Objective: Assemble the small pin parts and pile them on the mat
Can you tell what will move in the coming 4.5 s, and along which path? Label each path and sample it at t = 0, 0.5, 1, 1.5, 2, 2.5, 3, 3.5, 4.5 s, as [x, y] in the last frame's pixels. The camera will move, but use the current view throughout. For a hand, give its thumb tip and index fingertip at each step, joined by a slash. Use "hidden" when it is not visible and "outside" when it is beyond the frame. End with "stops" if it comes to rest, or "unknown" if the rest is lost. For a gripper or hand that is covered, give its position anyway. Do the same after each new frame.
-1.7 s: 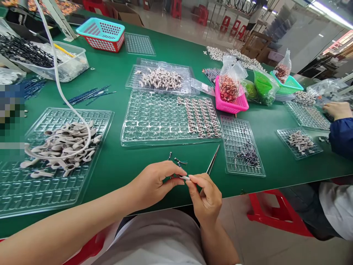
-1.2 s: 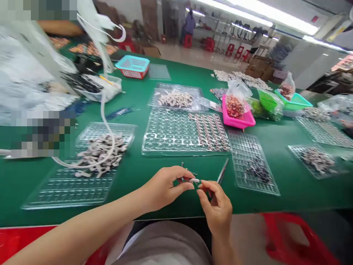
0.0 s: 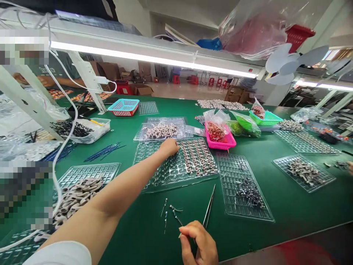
white plastic earphone shell: hidden hidden hidden [160, 218] [159, 224] [157, 226] [155, 224] stops
thin dark wired pin: [176, 209] [176, 209] [181, 213] [186, 216] [177, 222] [177, 229] [175, 227] [174, 229] [175, 230]
left hand: [180, 146]/[178, 143] [179, 150]/[177, 150] [162, 203]/[167, 200] [164, 227]/[171, 221] [175, 228]/[173, 234] [173, 231]/[167, 243] [170, 231]/[172, 228] [169, 226]/[168, 235] [173, 225]/[166, 235]
right hand: [185, 235]/[181, 233] [192, 227]/[186, 223] [176, 205]/[173, 204] [187, 213]/[185, 210] [181, 220]/[180, 216] [181, 235]/[177, 224] [182, 234]/[177, 231] [180, 236]/[175, 232] [180, 236]/[177, 234]

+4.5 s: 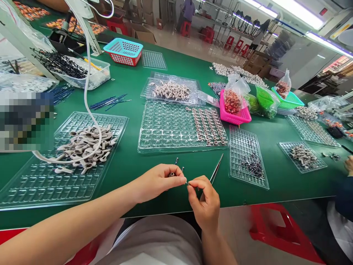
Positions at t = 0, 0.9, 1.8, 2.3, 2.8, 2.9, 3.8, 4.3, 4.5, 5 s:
white plastic earphone shell: [172, 174] [170, 174] [175, 177] [177, 176] [181, 175] [182, 175] [183, 177] [184, 178] [185, 179] [186, 182]
thin dark wired pin: [188, 183] [187, 182] [194, 185] [194, 183] [194, 180] [194, 179] [192, 179] [191, 179] [190, 179] hidden
left hand: [190, 179]/[181, 186] [188, 179]/[180, 185] [192, 186]/[184, 186] [189, 181]/[186, 183] [186, 178]/[191, 177] [186, 179]/[192, 176] [187, 180]/[189, 176] [185, 181]/[187, 178] [185, 181]/[188, 180] [188, 185]/[191, 184]
right hand: [191, 188]/[190, 186] [192, 187]/[189, 184] [200, 188]/[199, 186] [200, 186]/[199, 185] [201, 186]/[200, 183] [200, 186]/[200, 183] [197, 186]/[195, 183] [195, 185]/[193, 183] [193, 185]/[191, 184] [191, 188]/[190, 183]

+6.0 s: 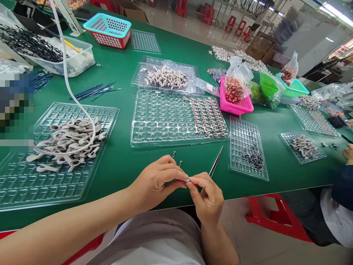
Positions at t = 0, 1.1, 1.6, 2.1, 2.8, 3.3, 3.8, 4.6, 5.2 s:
white plastic earphone shell: hidden [92, 141] hidden hidden hidden hidden [170, 169] [171, 167] [173, 170]
thin dark wired pin: [180, 163] [180, 163] [180, 163] [180, 163] [180, 169] [179, 173] [185, 177] [186, 177] [191, 178]
left hand: [186, 183]/[190, 182] [94, 144]/[98, 138] [181, 109]/[182, 106] [186, 100]/[184, 95] [182, 155]/[185, 150] [173, 164]/[180, 165] [187, 175]/[179, 182] [187, 172]/[180, 178] [189, 177]/[181, 181]

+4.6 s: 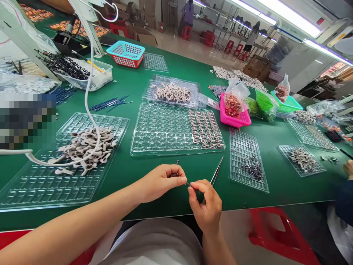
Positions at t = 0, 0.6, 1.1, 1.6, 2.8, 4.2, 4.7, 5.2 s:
white plastic earphone shell: [175, 174] [178, 177] [180, 172] [182, 175] [186, 182] [190, 185] hidden hidden
left hand: [189, 179]/[183, 186] [192, 183]/[184, 188] [188, 176]/[188, 179] [185, 177]/[191, 178] [185, 181]/[190, 183] [191, 188]/[194, 185] [176, 173]/[180, 172] [144, 133]/[148, 126]
right hand: [192, 189]/[191, 188] [199, 188]/[196, 190] [200, 188]/[197, 189] [198, 186]/[195, 190] [192, 187]/[190, 189] [193, 189]/[191, 188] [192, 190]/[192, 180] [192, 190]/[188, 185]

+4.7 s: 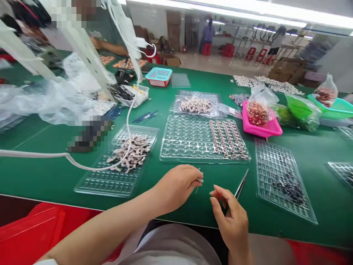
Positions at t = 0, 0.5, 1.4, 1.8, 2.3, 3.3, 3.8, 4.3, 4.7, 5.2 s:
thin dark wired pin: hidden [198, 185] [198, 185] [198, 185] [198, 185] [201, 192] [204, 192] [206, 193] [206, 193] [209, 195]
left hand: [198, 179]/[202, 179] [171, 141]/[174, 135] [218, 152]/[215, 149] [220, 151]/[217, 146] [206, 168]/[202, 167] [200, 174]/[190, 182] [205, 189]/[200, 196] [208, 190]/[199, 196] [209, 191]/[200, 196] [209, 193]/[200, 195]
right hand: [214, 199]/[213, 189] [214, 199]/[209, 194] [215, 201]/[209, 197] [213, 200]/[207, 197] [212, 193]/[205, 189] [209, 199]/[205, 195] [207, 199]/[205, 191] [208, 199]/[207, 193] [210, 200]/[208, 198] [214, 201]/[212, 201]

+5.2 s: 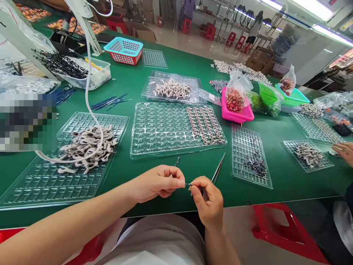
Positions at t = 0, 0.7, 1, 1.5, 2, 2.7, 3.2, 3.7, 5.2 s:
white plastic earphone shell: hidden hidden hidden [182, 173] [185, 172] [184, 172] [184, 172] [186, 175] [188, 184]
thin dark wired pin: [188, 184] [189, 180] [191, 178] [192, 174] [194, 173] [193, 174] [192, 175] [192, 179] hidden
left hand: [188, 182]/[179, 185] [183, 168]/[172, 180] [180, 168]/[184, 172] [186, 176]/[188, 170] [187, 172]/[187, 173] [187, 170]/[189, 177] [188, 169]/[188, 178] [184, 173]/[186, 181] [183, 183]/[188, 188]
right hand: [194, 188]/[192, 188] [195, 186]/[193, 186] [197, 185]/[194, 185] [198, 182]/[195, 181] [200, 181]/[198, 179] [199, 182]/[196, 180] [197, 183]/[194, 181] [196, 183]/[192, 186] [192, 189]/[191, 185]

